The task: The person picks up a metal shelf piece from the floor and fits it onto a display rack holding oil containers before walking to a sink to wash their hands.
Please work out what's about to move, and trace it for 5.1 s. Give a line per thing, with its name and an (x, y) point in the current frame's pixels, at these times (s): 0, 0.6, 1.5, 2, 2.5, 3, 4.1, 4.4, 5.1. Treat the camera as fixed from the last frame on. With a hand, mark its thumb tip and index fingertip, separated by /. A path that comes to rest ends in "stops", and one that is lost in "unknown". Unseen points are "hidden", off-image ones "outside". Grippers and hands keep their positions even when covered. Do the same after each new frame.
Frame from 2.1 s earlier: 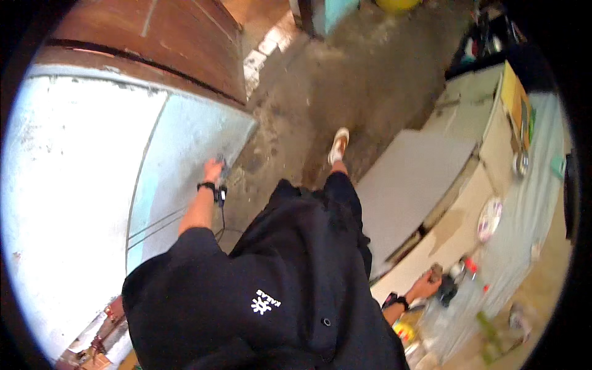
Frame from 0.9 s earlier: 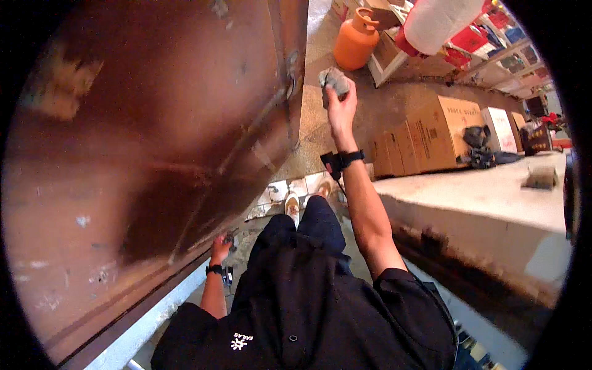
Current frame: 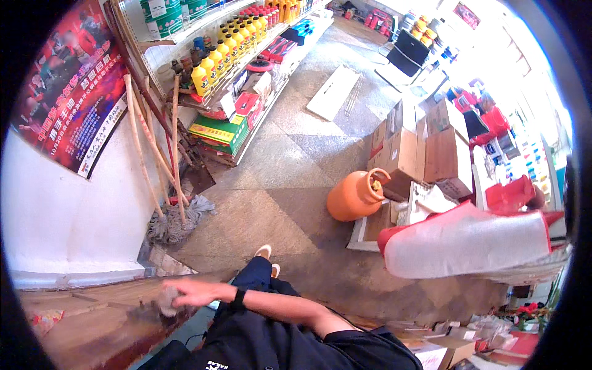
steel wool scrubber: (178, 255) (220, 219) (347, 104) (403, 101) (445, 117) (450, 119) hidden hidden hidden
crumpled gray-brown rag: (168, 301) (333, 179) (408, 141) (453, 123) (451, 124) (454, 130) hidden hidden hidden
brown wooden door: (102, 328) (161, 365) stops
left hand: (220, 315)/(217, 315) (225, 223)/(221, 221) (353, 99)/(351, 98) (407, 95)/(406, 95) (449, 108)/(450, 107) (353, 76)/(351, 77) (359, 73)/(358, 75) (370, 63)/(370, 65) (359, 98)/(353, 98)
right hand: (176, 305)/(163, 295) (335, 184)/(333, 175) (410, 138)/(410, 141) (452, 121)/(457, 125) (450, 125)/(454, 125) (454, 129)/(457, 130) (381, 52)/(381, 52) (369, 48)/(369, 47) (372, 86)/(368, 85)

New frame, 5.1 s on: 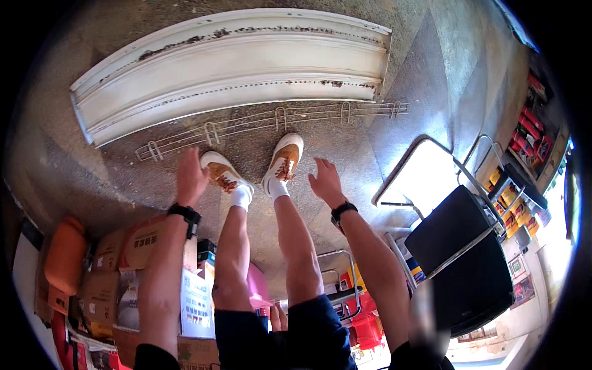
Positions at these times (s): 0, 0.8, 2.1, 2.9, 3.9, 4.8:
white rusty metal shelf panel: (231, 67) (231, 67) (215, 34) (226, 45) (233, 29) (233, 29)
left hand: (203, 168)/(195, 149) (186, 127)/(187, 111) (150, 14)/(150, 12) (164, 18)/(164, 15) (151, 119)/(149, 115) (127, 134)/(125, 133)
right hand: (312, 176)/(317, 159) (293, 113)/(291, 96) outside outside (377, 43)/(378, 45) (396, 84)/(397, 77)

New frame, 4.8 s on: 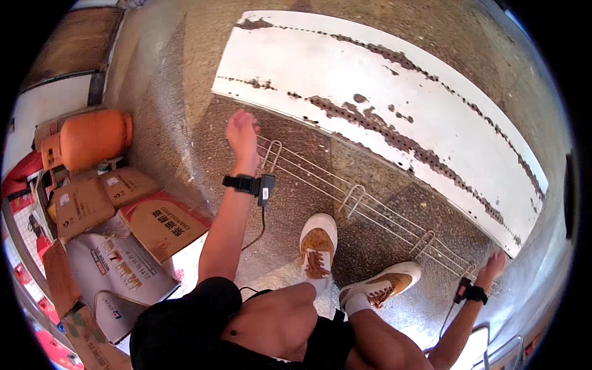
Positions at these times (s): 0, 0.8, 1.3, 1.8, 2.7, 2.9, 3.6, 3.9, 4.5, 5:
white rusty metal shelf panel: (398, 106) (383, 99) (365, 102) (382, 108) (409, 121) (406, 158) (378, 264) (346, 298) (293, 351) outside
left hand: (248, 114)/(244, 112) (206, 97)/(205, 99) (193, 110)/(193, 102) (191, 96)/(201, 101) (205, 50)/(231, 60) (139, 73)/(170, 67) unknown
right hand: (497, 253)/(500, 247) (506, 252)/(507, 247) (494, 242)/(496, 235) (509, 251)/(504, 252) (550, 246)/(542, 238) unknown

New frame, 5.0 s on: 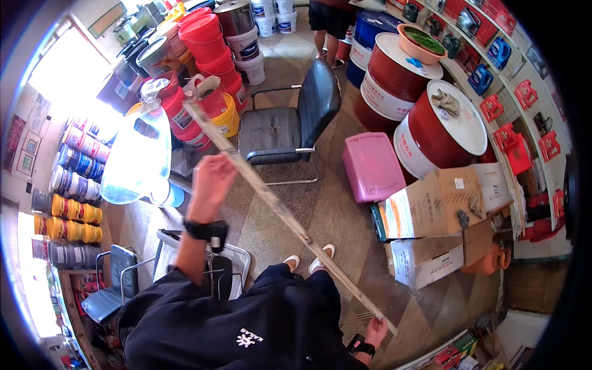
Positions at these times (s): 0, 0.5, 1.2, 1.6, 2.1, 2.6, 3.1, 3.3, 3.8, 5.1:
white rusty metal shelf panel: (282, 213) (268, 165) (237, 47) (245, 40) (262, 7) outside outside outside outside outside
left hand: (216, 157)/(223, 157) (64, 190)/(74, 189) (94, 241)/(105, 234) (147, 156)/(155, 170) (196, 29)/(191, 44) outside/(198, 13) outside outside outside outside
right hand: (385, 319)/(382, 318) (410, 159)/(406, 156) outside/(290, 5) (263, 9)/(261, 14) outside outside outside outside outside outside

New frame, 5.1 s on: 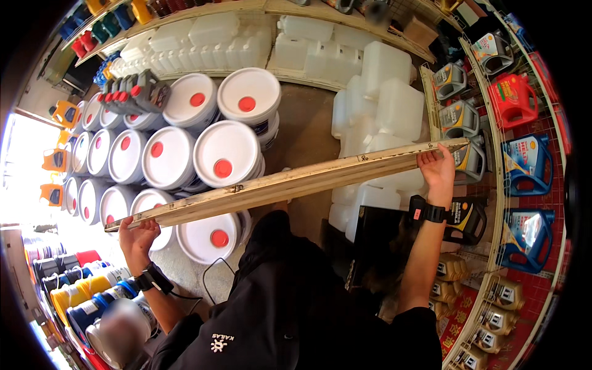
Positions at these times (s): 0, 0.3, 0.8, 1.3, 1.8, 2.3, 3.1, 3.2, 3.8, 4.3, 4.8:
white rusty metal shelf panel: (291, 182) (315, 137) (330, 91) (333, 80) (327, 90) (332, 94) outside outside hidden hidden hidden
left hand: (131, 217)/(142, 216) (166, 151)/(176, 153) (217, 78)/(222, 83) (226, 65)/(229, 74) (232, 76)/(230, 81) (237, 84)/(237, 85) outside outside unknown
right hand: (438, 144)/(431, 145) (448, 132)/(443, 136) (431, 113)/(429, 118) (433, 107)/(431, 111) (426, 121)/(425, 126) (410, 133)/(410, 129) (453, 23)/(451, 22) (455, 9)/(453, 8) unknown

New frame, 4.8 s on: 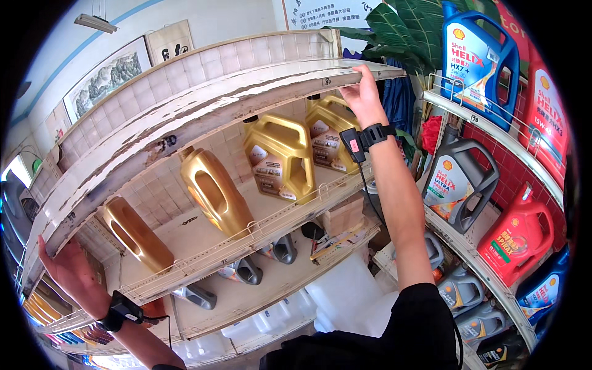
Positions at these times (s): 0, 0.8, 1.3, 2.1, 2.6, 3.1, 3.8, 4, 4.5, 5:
white rusty metal shelf panel: (180, 116) (179, 120) (189, 128) (186, 118) (130, 152) (147, 158) (142, 142) (142, 141) (139, 139) (128, 137)
left hand: (43, 241)/(48, 224) (54, 229)/(59, 215) unknown
right hand: (355, 65)/(346, 65) (346, 66)/(339, 66) (344, 68)/(338, 69) (339, 64)/(332, 66) (364, 68)/(362, 64) (364, 72)/(360, 71) (363, 66)/(358, 67) (355, 70)/(354, 67) (353, 61)/(349, 63) (337, 59)/(333, 68)

